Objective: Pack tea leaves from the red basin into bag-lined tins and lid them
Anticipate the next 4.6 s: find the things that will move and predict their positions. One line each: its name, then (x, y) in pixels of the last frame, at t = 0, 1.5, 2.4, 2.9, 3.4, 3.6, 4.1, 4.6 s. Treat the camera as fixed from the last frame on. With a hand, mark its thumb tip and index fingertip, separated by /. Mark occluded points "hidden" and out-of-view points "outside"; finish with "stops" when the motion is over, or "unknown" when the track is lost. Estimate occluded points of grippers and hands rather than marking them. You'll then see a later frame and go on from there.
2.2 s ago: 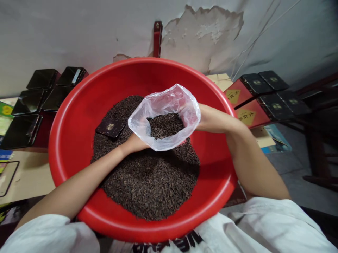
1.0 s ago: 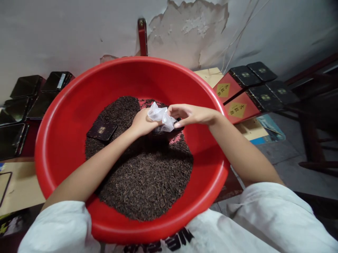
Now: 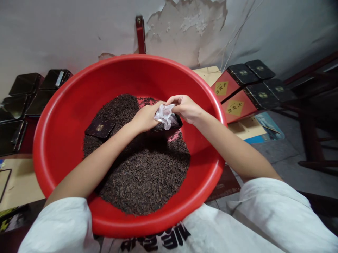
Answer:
red and black tea tin: (168, 129) (165, 123) (160, 128) (162, 128) (163, 128) (161, 127) (159, 129) (162, 131)
clear plastic liner bag: (165, 115) (158, 117) (155, 117) (159, 117) hidden hidden hidden hidden
black tin lid with gold emblem: (100, 128) (100, 128) hidden hidden (157, 103) (160, 107) (158, 115) (162, 117)
left hand: (163, 118)/(165, 109) (154, 131)/(154, 116) unknown
right hand: (166, 113)/(166, 106) (163, 139)/(154, 111) (156, 111)/(153, 113) (157, 109)/(167, 102) (160, 111)/(162, 84) (166, 126)/(162, 92) (169, 130)/(162, 103) (171, 131)/(164, 105)

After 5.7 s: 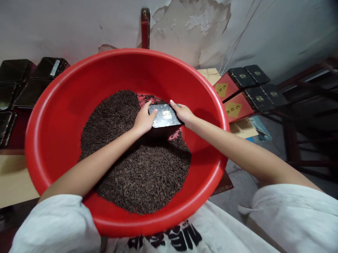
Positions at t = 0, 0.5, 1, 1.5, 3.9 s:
red and black tea tin: (166, 129) (170, 125) (199, 122) outside (276, 119)
black tin lid with gold emblem: (165, 115) (172, 115) (214, 118) outside (292, 112)
left hand: (160, 111)/(157, 102) (168, 129)/(164, 99) (182, 127)/(208, 90) (299, 152)/outside (250, 148)/(243, 139)
right hand: (169, 101)/(168, 108) (166, 108)/(168, 105) (221, 99)/(215, 96) outside (266, 121)/(298, 120)

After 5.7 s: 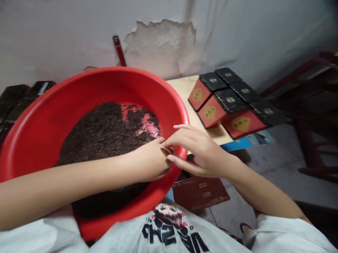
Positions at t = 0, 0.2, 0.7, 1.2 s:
left hand: (168, 167)/(169, 168) (118, 174)/(121, 170) (21, 171)/(6, 156) (15, 154)/(5, 148)
right hand: (171, 155)/(165, 152) (129, 180)/(130, 175) (96, 200)/(99, 193) (67, 199)/(78, 193)

